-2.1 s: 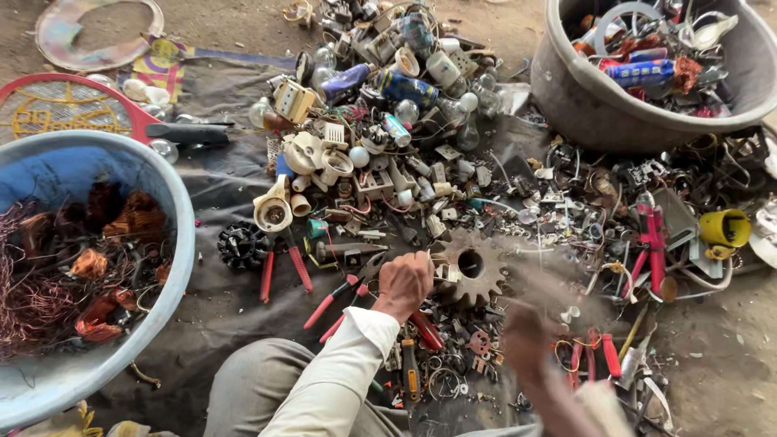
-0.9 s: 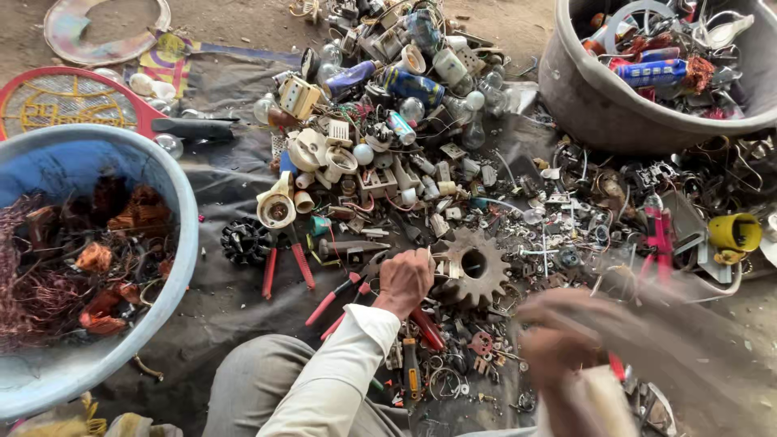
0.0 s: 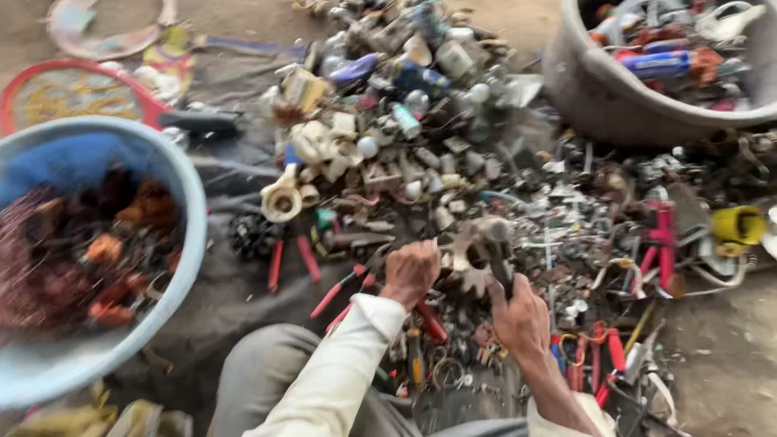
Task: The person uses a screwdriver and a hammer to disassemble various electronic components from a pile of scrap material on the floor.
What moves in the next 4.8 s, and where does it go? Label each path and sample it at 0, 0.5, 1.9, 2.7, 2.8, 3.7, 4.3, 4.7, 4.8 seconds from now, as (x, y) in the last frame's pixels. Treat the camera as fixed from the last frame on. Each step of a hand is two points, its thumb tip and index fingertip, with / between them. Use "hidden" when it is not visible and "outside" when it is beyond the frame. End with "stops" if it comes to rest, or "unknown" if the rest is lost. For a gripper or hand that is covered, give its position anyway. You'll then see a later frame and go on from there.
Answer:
metal hammer: (499, 261) (475, 273) (489, 274) (476, 292) (476, 292) (484, 285) (486, 283) (636, 301) (590, 308)
right hand: (499, 284)/(507, 292) (477, 296)/(492, 304) (478, 295)/(496, 303) (468, 310)/(485, 325) (468, 309)/(485, 324) (475, 299)/(483, 318) (485, 304)/(486, 313) (582, 322)/(570, 322) (556, 317)/(538, 329)

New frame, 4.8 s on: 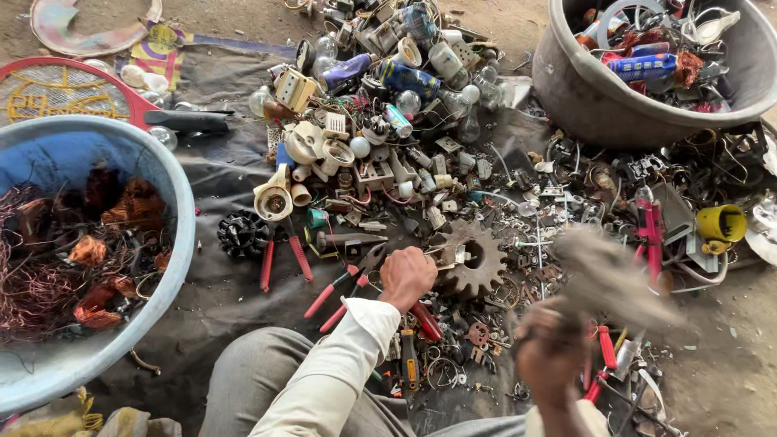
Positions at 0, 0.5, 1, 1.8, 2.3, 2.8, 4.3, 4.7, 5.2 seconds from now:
metal hammer: (583, 303) (603, 291) (510, 282) (691, 327) (525, 278) (490, 298) (502, 358) stops
small transformer core with cream plastic bobbin: (453, 257) (453, 259) (455, 258) (454, 259) (454, 258) (453, 258) (427, 249) (466, 308) (452, 290)
left hand: (428, 256)/(419, 267) (428, 258)/(420, 268) (431, 256)/(421, 265) (429, 259)/(419, 265) (430, 262)/(418, 268) (421, 265)/(412, 270) (415, 256)/(411, 270) (460, 299)/(465, 306) (442, 287)/(442, 287)
right hand: (550, 313)/(532, 325) (557, 315)/(537, 311) (514, 291)/(497, 306) (615, 333)/(581, 307) (523, 296)/(504, 311) (480, 306)/(473, 329) (569, 246)/(569, 243) (485, 305)/(484, 300) (457, 303)/(462, 292)

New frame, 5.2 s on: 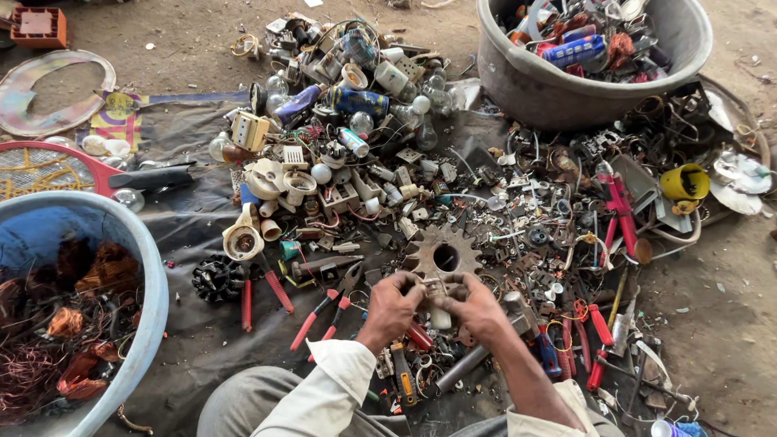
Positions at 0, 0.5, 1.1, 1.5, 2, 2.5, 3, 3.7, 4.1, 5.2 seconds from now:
metal hammer: (483, 350) (483, 350) (483, 350) (490, 339) (510, 333) (494, 286) (468, 285) (456, 286) (496, 277) (499, 278)
small transformer core with cream plastic bobbin: (433, 289) (435, 282) (431, 269) (435, 266) (436, 264) (439, 261) (429, 262) stops
left hand: (422, 288)/(423, 288) (422, 287)/(422, 290) (409, 267)/(411, 280) (414, 266)/(412, 276) (413, 268)/(414, 274) (417, 265)/(413, 277) (415, 264)/(414, 270) (405, 257)/(406, 265) stops
right hand: (440, 300)/(444, 288) (447, 278)/(449, 272) (471, 268)/(477, 265) (479, 334)/(503, 322) (506, 318)/(503, 322) (484, 305)/(502, 281) (464, 307)/(485, 278) (455, 309)/(477, 285) (471, 290)/(487, 261) (481, 295)/(496, 272)

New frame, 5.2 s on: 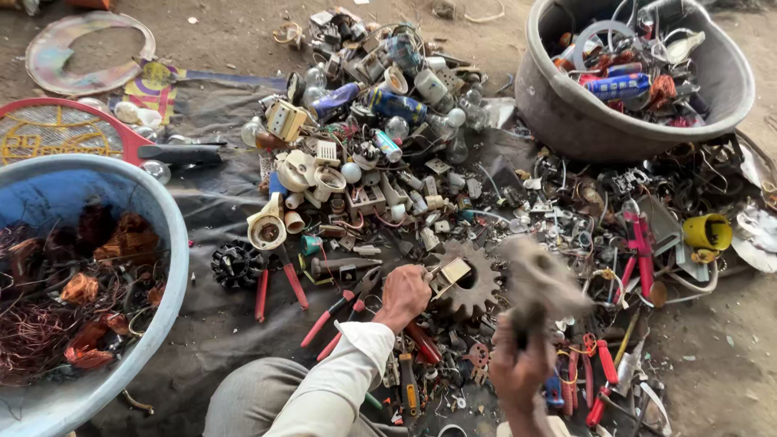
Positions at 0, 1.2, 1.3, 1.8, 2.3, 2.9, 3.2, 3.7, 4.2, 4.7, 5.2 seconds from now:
metal hammer: (532, 306) (527, 292) (565, 303) (523, 303) (488, 311) (465, 337) stops
small transformer core with cream plastic bobbin: (450, 273) (444, 264) (443, 265) (447, 272) (446, 269) (450, 323) (445, 318) (439, 316) (441, 306) (459, 296) (442, 283)
left hand: (427, 273)/(425, 280) (422, 268)/(422, 272) (418, 269)/(421, 273) (426, 274)/(425, 275) (427, 271)/(426, 268) (435, 299)/(441, 295) (439, 288)/(438, 294) (428, 280)/(428, 291) (430, 274)/(427, 284) (456, 297)/(450, 301) (428, 280)/(424, 287)
right hand: (506, 320)/(523, 298) (509, 321)/(531, 291) (525, 322)/(545, 300) (499, 328)/(512, 306) (484, 323)/(477, 318) (471, 322)/(474, 321) (450, 323)/(446, 322) (452, 323)/(451, 319) (454, 316)/(446, 316) (462, 310)/(451, 297) (453, 337)/(470, 333)

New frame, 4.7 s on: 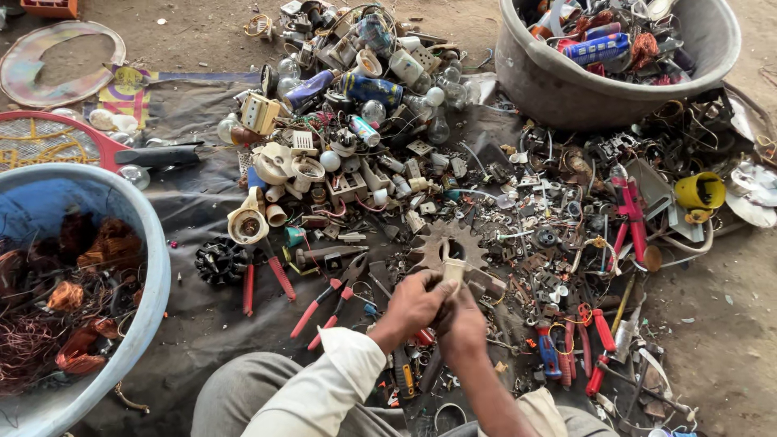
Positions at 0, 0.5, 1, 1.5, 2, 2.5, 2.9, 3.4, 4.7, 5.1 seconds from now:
metal hammer: (456, 322) (458, 319) (486, 311) (451, 285) (463, 277) (461, 279) (490, 296) (479, 332) (476, 324) (476, 324)
small transformer core with cream plastic bobbin: (452, 274) (436, 264) (433, 257) (427, 269) (428, 264) (423, 265) (421, 252) (447, 306) hidden hidden
left hand: (447, 275)/(443, 280) (421, 262)/(418, 269) (420, 256)/(422, 264) (421, 265)/(419, 273) (425, 265)/(418, 272) (419, 262)/(421, 271) (415, 246)/(424, 256) (439, 309)/(437, 311) (403, 292)/(397, 294) (402, 290)/(393, 295)
right hand: (456, 288)/(444, 276) (449, 316)/(468, 311) (471, 309)/(475, 308) (449, 306)/(465, 272) (463, 302)/(480, 272) (465, 304)/(476, 273) (487, 292)/(488, 289) (482, 304)/(490, 296) (568, 263)/(570, 260) (455, 337)/(459, 325)

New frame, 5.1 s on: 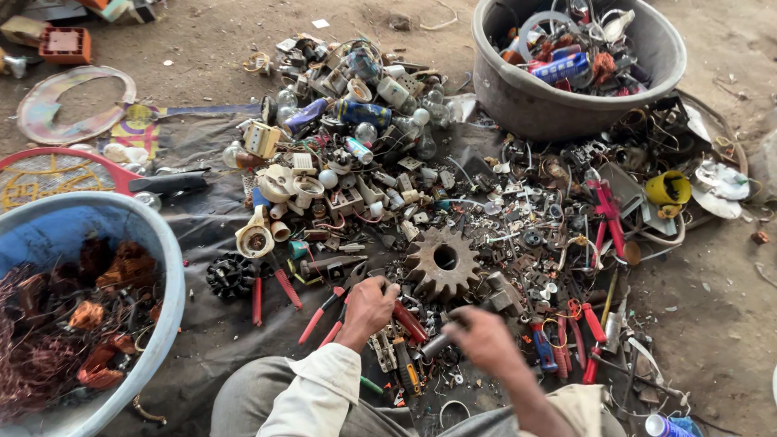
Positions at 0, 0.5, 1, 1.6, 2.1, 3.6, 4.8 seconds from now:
red-handled screwdriver: (407, 320) (407, 320) (407, 320) (407, 320) (407, 320) (408, 321) (412, 304)
small cream electrical switch part: hidden hidden hidden hidden (415, 184) (400, 271) (365, 263)
left hand: (396, 285)/(389, 292) (400, 281)/(394, 274) (407, 277)/(401, 275) (408, 281)/(402, 278) (409, 279)/(406, 277) (405, 277)/(404, 261) (350, 241)/(365, 253)
right hand: (449, 325)/(453, 315) (470, 224)/(473, 222) (480, 176)/(478, 169) (432, 189)/(439, 178) (412, 180)/(411, 170) (416, 324)/(421, 300) (409, 318)/(413, 294)

